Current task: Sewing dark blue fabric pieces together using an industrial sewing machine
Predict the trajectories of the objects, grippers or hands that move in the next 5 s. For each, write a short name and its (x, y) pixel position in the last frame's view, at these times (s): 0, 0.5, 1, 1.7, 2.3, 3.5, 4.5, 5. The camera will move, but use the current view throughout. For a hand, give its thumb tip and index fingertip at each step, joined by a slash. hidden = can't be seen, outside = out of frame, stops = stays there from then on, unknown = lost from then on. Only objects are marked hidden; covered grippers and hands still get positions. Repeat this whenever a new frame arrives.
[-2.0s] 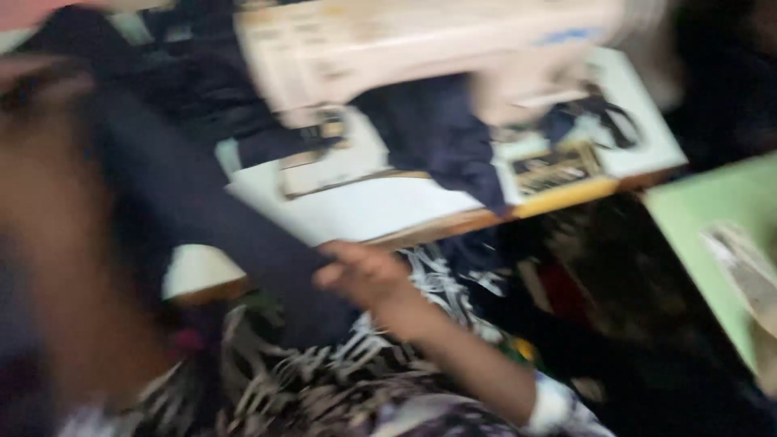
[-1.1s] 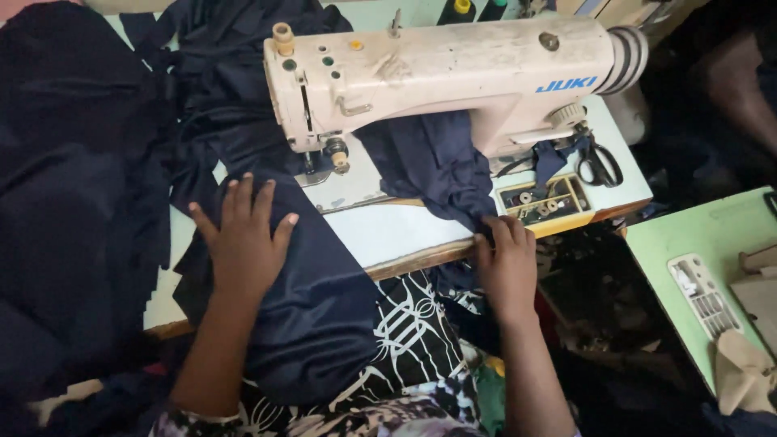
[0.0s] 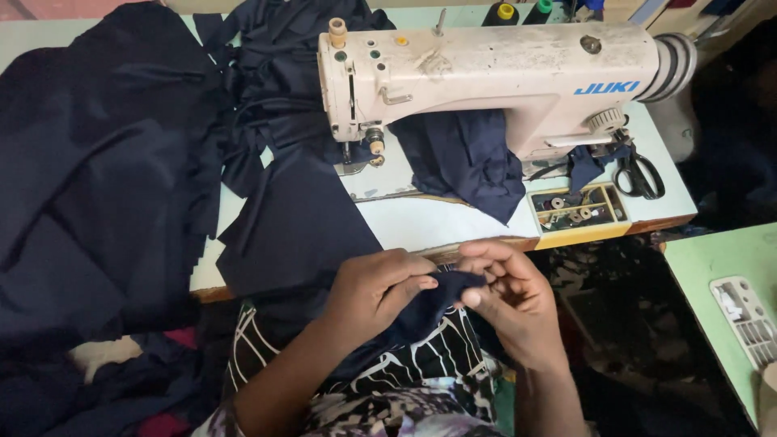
black-handled scissors: (635, 170) (635, 170) (635, 170) (636, 163) (641, 203) (604, 259) (503, 277) (561, 296)
small navy fabric piece: (437, 300) (431, 287) (444, 288) (406, 202) (410, 227) (412, 174) (466, 211) (557, 243)
left hand: (432, 279)/(437, 277) (414, 268)/(415, 264) (432, 297)/(391, 292) (411, 227)/(404, 193) (412, 235)/(411, 217) (391, 128)/(421, 110) (459, 166)/(488, 134) (559, 223)/(568, 230)
right hand: (464, 290)/(462, 253) (460, 267)/(456, 271) (499, 245)/(485, 247) (632, 180)/(650, 167) (617, 231)/(636, 235) (537, 291)/(556, 283) (474, 332)/(514, 336) (513, 340)/(557, 351)

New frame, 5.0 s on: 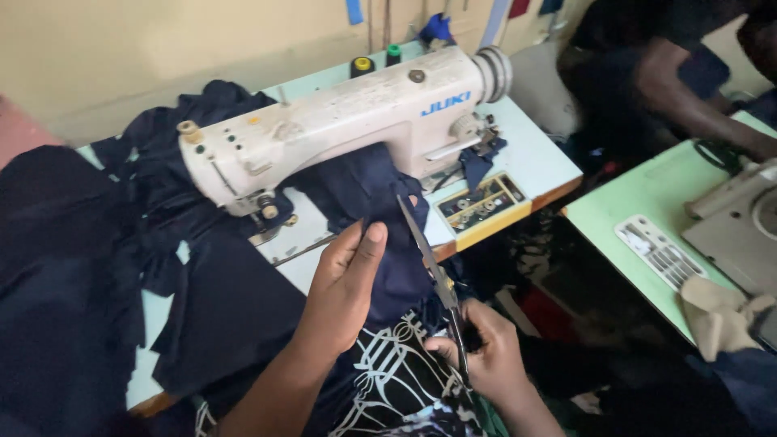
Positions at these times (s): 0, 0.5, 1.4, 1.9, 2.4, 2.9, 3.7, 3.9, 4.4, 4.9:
black-handled scissors: (443, 289) (513, 278) (509, 154) (514, 164) stops
large navy fabric panel: (237, 322) (237, 322) (237, 322) (237, 322) (237, 322) (237, 322) (260, 368) (266, 366) (266, 330) (268, 297)
small navy fabric piece: (395, 249) (455, 273) (202, 352) (308, 362) (264, 400) (232, 331) (285, 322) (286, 316) (306, 298) (308, 261)
left hand: (383, 233)/(406, 234) (442, 249)/(466, 245) (179, 337)/(197, 316) (321, 366)/(301, 338) (227, 405)/(198, 411) (181, 284)/(214, 299) (265, 268)/(266, 271) (278, 271)/(262, 255) (296, 298)/(276, 271) (289, 251)/(270, 227)
right hand: (426, 343)/(471, 339) (477, 318)/(499, 327) (508, 178)/(515, 156) (309, 338)/(313, 338) (295, 382)/(303, 378) (280, 351)/(282, 327) (332, 338)/(335, 343) (333, 338)/(335, 340) (347, 299)/(355, 300) (415, 172)/(411, 149)

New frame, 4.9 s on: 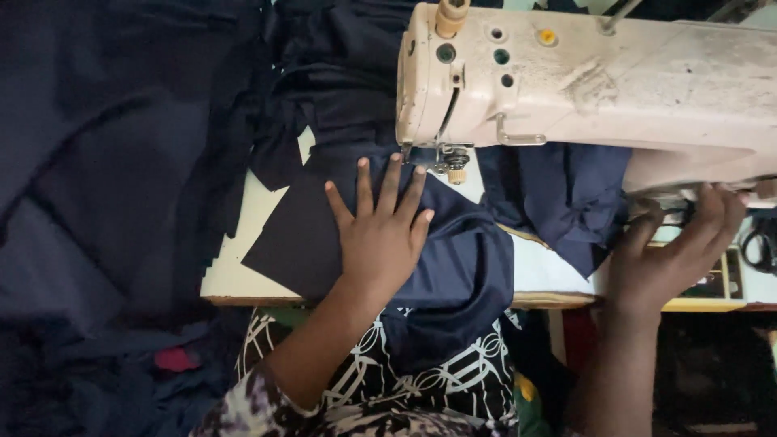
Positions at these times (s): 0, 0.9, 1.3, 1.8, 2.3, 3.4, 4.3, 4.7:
large navy fabric panel: (382, 255) (387, 244) (348, 218) (346, 206) (334, 196) (338, 196) (334, 179) (333, 128)
small navy fabric piece: (447, 237) (419, 215) (398, 222) (394, 216) (393, 198) (389, 178) (383, 151) hidden
left hand: (429, 211)/(422, 168) (399, 198)/(421, 162) (395, 233)/(409, 194) (381, 206)/(395, 203) (396, 219)/(402, 214) (404, 222)/(410, 207) (408, 195)/(404, 183) (394, 162)/(383, 160)
right hand: (670, 211)/(701, 183) (672, 215)/(709, 189) (381, 330)/(379, 293) (400, 229)/(409, 221) (404, 235)/(401, 236) (406, 269)/(398, 243) (440, 171)/(455, 154) (636, 204)/(666, 187)

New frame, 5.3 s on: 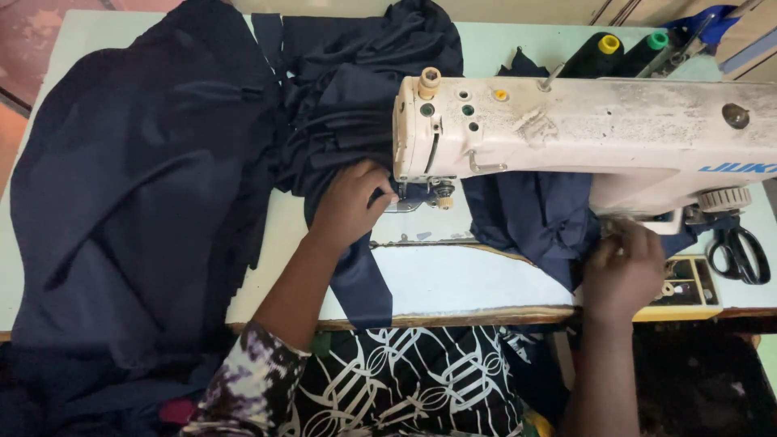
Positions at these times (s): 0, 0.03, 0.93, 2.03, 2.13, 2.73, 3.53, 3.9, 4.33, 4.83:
large navy fabric panel: (344, 164) (345, 164) (356, 143) stops
large navy fabric panel: hidden hidden hidden (113, 230) (183, 303) outside outside outside outside (429, 433)
sewing machine reverse lever: (649, 226) (649, 227) (679, 213) stops
left hand: (393, 198)/(386, 198) (393, 198)/(386, 199) (315, 184)/(318, 168) (215, 230)/(224, 235) (344, 289)/(351, 295) (416, 396)/(409, 397) (408, 402)/(364, 418) (398, 387)/(371, 413) (310, 334)/(308, 321) (347, 337)/(343, 338)
right hand: (627, 242)/(622, 221) (627, 240)/(621, 220) (473, 291)/(469, 268) (411, 319)/(395, 295) (407, 329)/(386, 278) (472, 379)/(477, 370) (428, 400)/(418, 388) (444, 367)/(421, 376) (481, 379)/(471, 372) (502, 373)/(498, 362)

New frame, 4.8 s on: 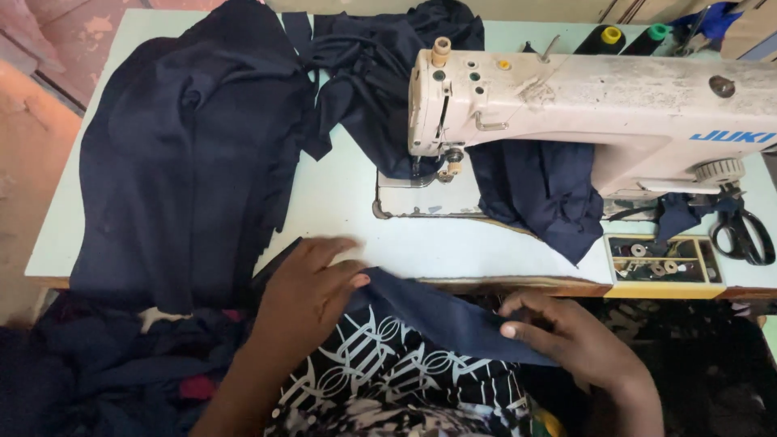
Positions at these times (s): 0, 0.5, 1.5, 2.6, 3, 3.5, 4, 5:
large navy fabric panel: (431, 316) (363, 335) (406, 270) (422, 250) (357, 228) (357, 228) (357, 228) (376, 251)
small navy fabric piece: hidden hidden hidden (578, 178) (455, 283) (403, 275) (384, 274) (401, 239)
left hand: (363, 273)/(358, 274) (312, 231)/(320, 227) (386, 261)/(388, 263) (372, 207)/(371, 192) (401, 251)/(467, 270) (399, 246)/(396, 254) (383, 241)/(376, 237) (357, 201)/(365, 191)
right hand: (504, 326)/(501, 318) (418, 360)/(418, 335) (406, 309)/(396, 260) (577, 186)/(581, 191) (500, 288)/(500, 294) (449, 318)/(454, 321) (402, 306)/(404, 305) (444, 245)/(447, 245)

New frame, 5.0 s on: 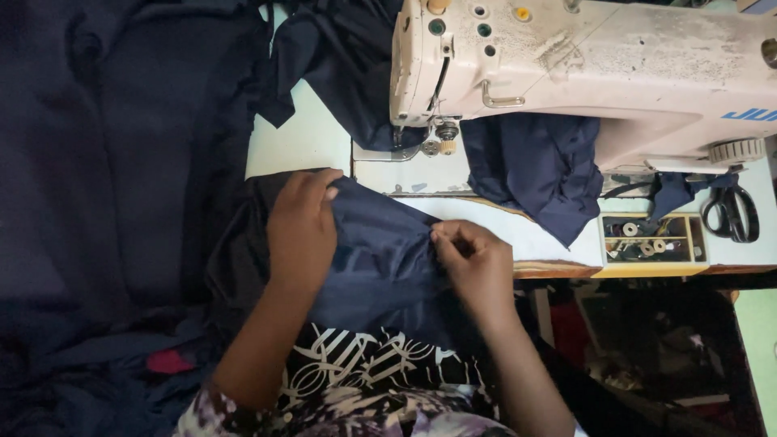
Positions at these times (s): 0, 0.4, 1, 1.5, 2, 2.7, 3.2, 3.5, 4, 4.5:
large navy fabric panel: (358, 273) (352, 273) (350, 274) (349, 262) (386, 231) (393, 227) (367, 213) (354, 200) (360, 214) (343, 211)
small navy fabric piece: (382, 231) (387, 228) (382, 223) (422, 222) (438, 204) (441, 189) (388, 192) (406, 200) (395, 197) (394, 183)
left hand: (330, 188)/(339, 175) (346, 184)/(341, 179) (336, 180)/(334, 170) (419, 220)/(398, 178) (423, 198)/(414, 155) (424, 186)/(416, 148) (382, 176)/(410, 155) (395, 223)/(409, 180) (390, 230)/(399, 190) (393, 205)/(395, 192)
right hand: (431, 236)/(435, 235) (433, 226)/(444, 222) (434, 219)/(446, 213) (463, 228)/(473, 224) (624, 175)/(663, 154) (636, 195)/(666, 156) (642, 204)/(672, 162) (444, 272)/(439, 250) (401, 211)/(407, 205) (407, 206)/(403, 214)

